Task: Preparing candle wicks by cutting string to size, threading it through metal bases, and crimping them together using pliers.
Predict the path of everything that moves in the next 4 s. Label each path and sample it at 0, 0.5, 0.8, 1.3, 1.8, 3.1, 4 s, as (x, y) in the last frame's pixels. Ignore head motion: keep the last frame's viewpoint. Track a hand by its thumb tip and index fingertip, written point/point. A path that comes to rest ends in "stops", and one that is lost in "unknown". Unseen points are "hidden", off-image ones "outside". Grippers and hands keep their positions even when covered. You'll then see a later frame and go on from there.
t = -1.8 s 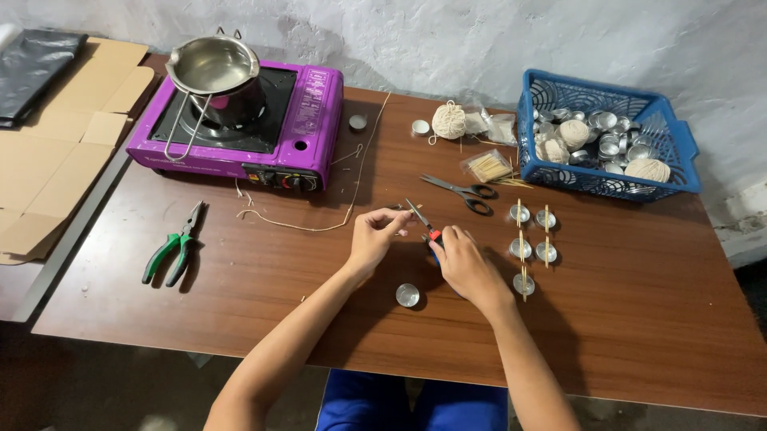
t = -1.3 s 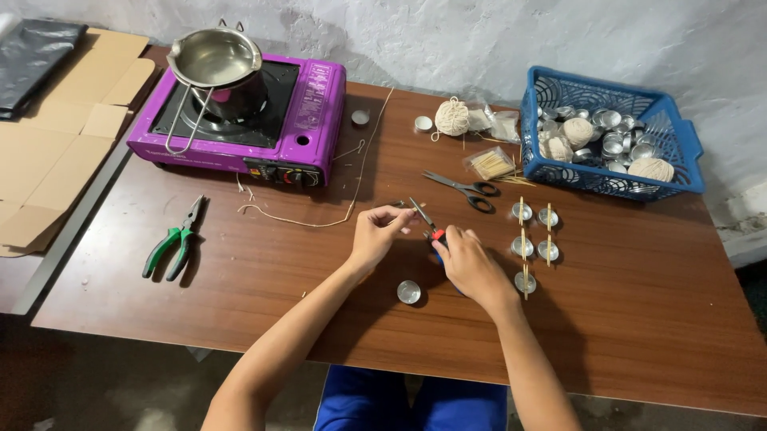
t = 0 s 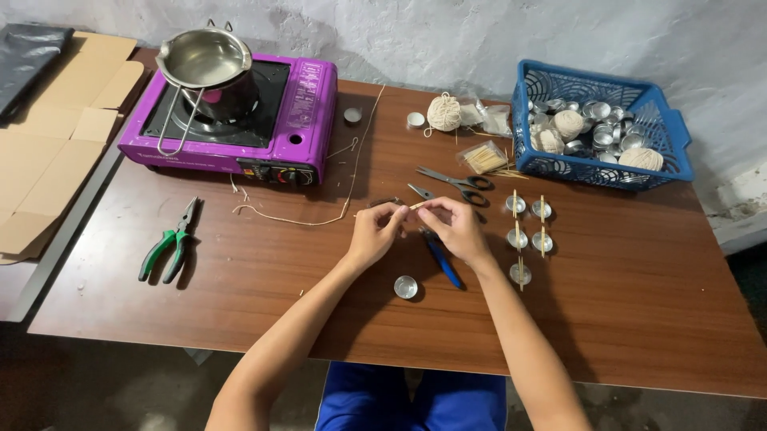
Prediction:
short wick with metal base: (415, 207) (409, 219) (410, 219) (413, 214) (387, 197) (400, 210) (404, 213)
left hand: (410, 208)/(414, 219) (412, 217)/(413, 222) (404, 221)/(408, 220) (397, 218)/(399, 216) (392, 201)/(388, 193) (404, 206)/(399, 206) (406, 210)/(405, 211)
right hand: (414, 211)/(415, 204) (415, 213)/(415, 211) (417, 215)/(415, 211) (419, 219)/(421, 209) (439, 263)/(446, 247) (424, 205)/(422, 199) (412, 216)/(410, 206)

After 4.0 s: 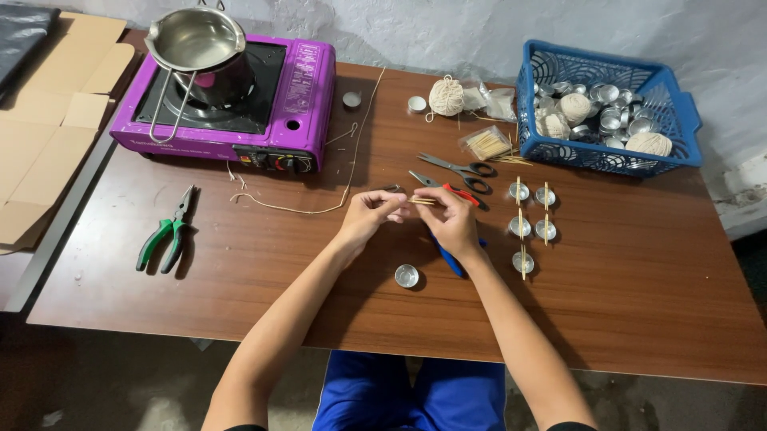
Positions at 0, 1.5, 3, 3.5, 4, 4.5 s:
short wick with metal base: (405, 201) (415, 209) (409, 210) (410, 269) (409, 272) (410, 278)
pair of toothpicks: (421, 201) (415, 209) (404, 210) (409, 267) (410, 272) (409, 277)
left hand: (407, 199)/(407, 199) (414, 208)/(413, 209) (399, 208)/(397, 200) (388, 275)/(397, 266) (403, 259)/(409, 257) (402, 257)/(411, 258)
right hand: (413, 205)/(412, 194) (414, 206)/(418, 208) (414, 213)/(413, 208) (419, 271)/(415, 271) (410, 285)/(409, 284) (400, 295)/(406, 285)

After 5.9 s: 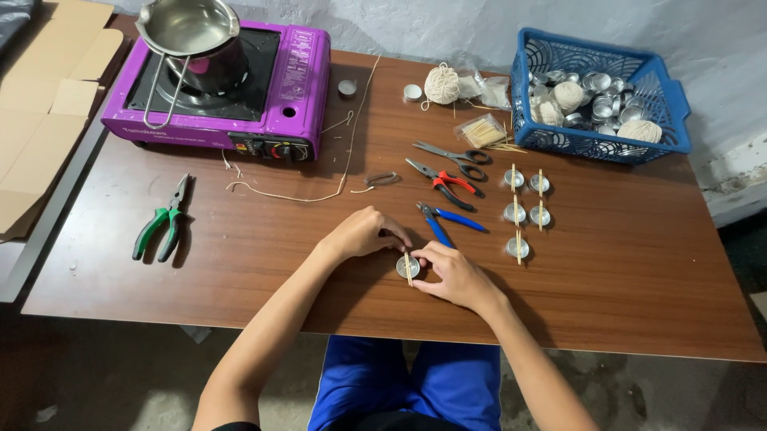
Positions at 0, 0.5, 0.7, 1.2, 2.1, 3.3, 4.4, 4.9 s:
aluminium tealight cup: (407, 266) (408, 266) (407, 266) (407, 264) (512, 246) (544, 248) stops
short wick with metal base: (409, 265) (408, 264) (410, 264) (409, 264) (513, 245) (545, 247) stops
pair of toothpicks: (409, 268) (409, 268) (411, 268) (410, 267) (513, 246) (545, 249) stops
left hand: (403, 247)/(410, 246) (407, 248)/(412, 244) (407, 249)/(412, 244) (405, 247)/(412, 235) (402, 225)/(402, 214) (446, 255)/(446, 238) (443, 242)/(444, 227) (446, 238)/(444, 225)
right hand: (415, 284)/(410, 258) (414, 280)/(408, 256) (416, 278)/(409, 255) (416, 279)/(409, 256) (518, 261)/(517, 239) (551, 268)/(550, 245) (609, 106)/(616, 97) (592, 105)/(608, 99)

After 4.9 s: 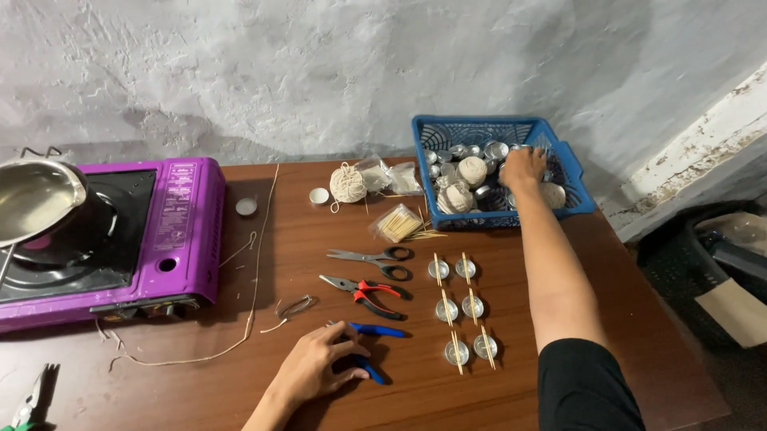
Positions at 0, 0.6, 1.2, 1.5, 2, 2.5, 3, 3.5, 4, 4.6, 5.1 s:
blue-handled cutters: (363, 341) (363, 341) (363, 341) (363, 341) (363, 341) (363, 341) (363, 341) (363, 341) (363, 341) (363, 341) (355, 322)
aluminium tealight cup: hidden hidden (381, 297) (335, 349) (314, 363) stops
small coil of wire: (296, 306) (296, 306) (296, 306) (296, 306) (296, 306) (292, 303) (314, 298) (329, 304) (324, 308) (304, 310) (303, 309)
left hand: (370, 374)/(366, 356) (369, 376)/(364, 356) (353, 356)/(341, 325) (332, 381)/(328, 340) (304, 385)/(297, 359) (280, 311)/(269, 301) (313, 306)/(311, 295) (305, 291)/(311, 291) (321, 309)/(325, 297) (298, 299)/(296, 298) (297, 299)/(294, 295)
right hand: (501, 173)/(514, 165) (502, 169)/(508, 166) (382, 312)/(383, 313) (344, 363)/(332, 330) (344, 369)/(332, 336) (366, 307)/(363, 290) (317, 313)/(318, 292) (326, 304)/(327, 296) (326, 307)/(323, 308) (357, 363)/(361, 321) (363, 342)/(376, 335)

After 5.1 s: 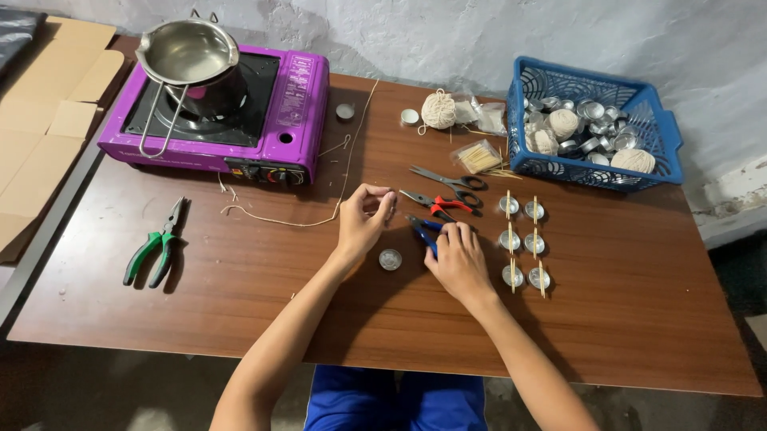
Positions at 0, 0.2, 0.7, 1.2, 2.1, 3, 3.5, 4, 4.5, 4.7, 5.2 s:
blue-handled cutters: (428, 232) (442, 223) (434, 223) (427, 226) (431, 229) (432, 234) (437, 233) (440, 233) (421, 249) stops
small coil of wire: (391, 207) (391, 207) (394, 208) (396, 209) (395, 208) (393, 205) (394, 207) (391, 208) (372, 192) stops
left hand: (392, 195)/(388, 192) (395, 197)/(390, 194) (399, 200)/(394, 198) (400, 201)/(396, 198) (401, 200)/(396, 197) (396, 196)/(392, 191) (406, 205)/(403, 183) (404, 207)/(400, 183) (382, 190)/(375, 170) (380, 190)/(373, 173) (370, 189)/(362, 180)
right hand: (431, 250)/(443, 247) (439, 239)/(446, 242) (435, 232)/(436, 245) (428, 235)/(436, 251) (433, 237)/(433, 218) (432, 239)/(426, 235) (435, 236)/(432, 231) (437, 236)/(433, 232) (418, 266)/(427, 237) (429, 236)/(435, 214) (446, 172)/(444, 155)

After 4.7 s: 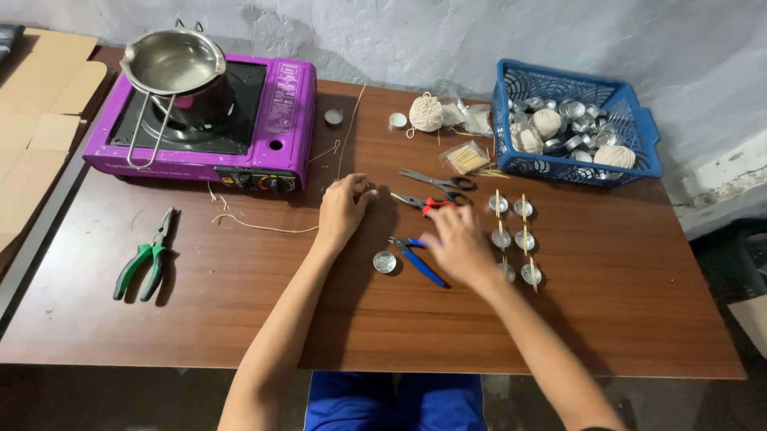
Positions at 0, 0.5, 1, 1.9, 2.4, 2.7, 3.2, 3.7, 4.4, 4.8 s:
short piece of wick string: hidden hidden hidden hidden (350, 218) (350, 218) (350, 218) (354, 217) (373, 194) (375, 188)
left hand: (373, 193)/(364, 177) (362, 193)/(355, 185) (362, 193)/(355, 186) (361, 195)/(355, 186) (347, 187)/(343, 180) (347, 188)/(341, 180) (347, 188)/(343, 179) (348, 220)/(342, 216) (372, 195)/(370, 190) (374, 190)/(370, 185)
right hand: (423, 238)/(428, 216) (437, 174)/(433, 157) (433, 168)/(434, 159) (428, 168)/(431, 165) (434, 163)/(435, 159) (434, 162)/(434, 163) (430, 169)/(436, 168) (385, 242)/(393, 239) (454, 209)/(444, 200) (457, 198)/(451, 182)

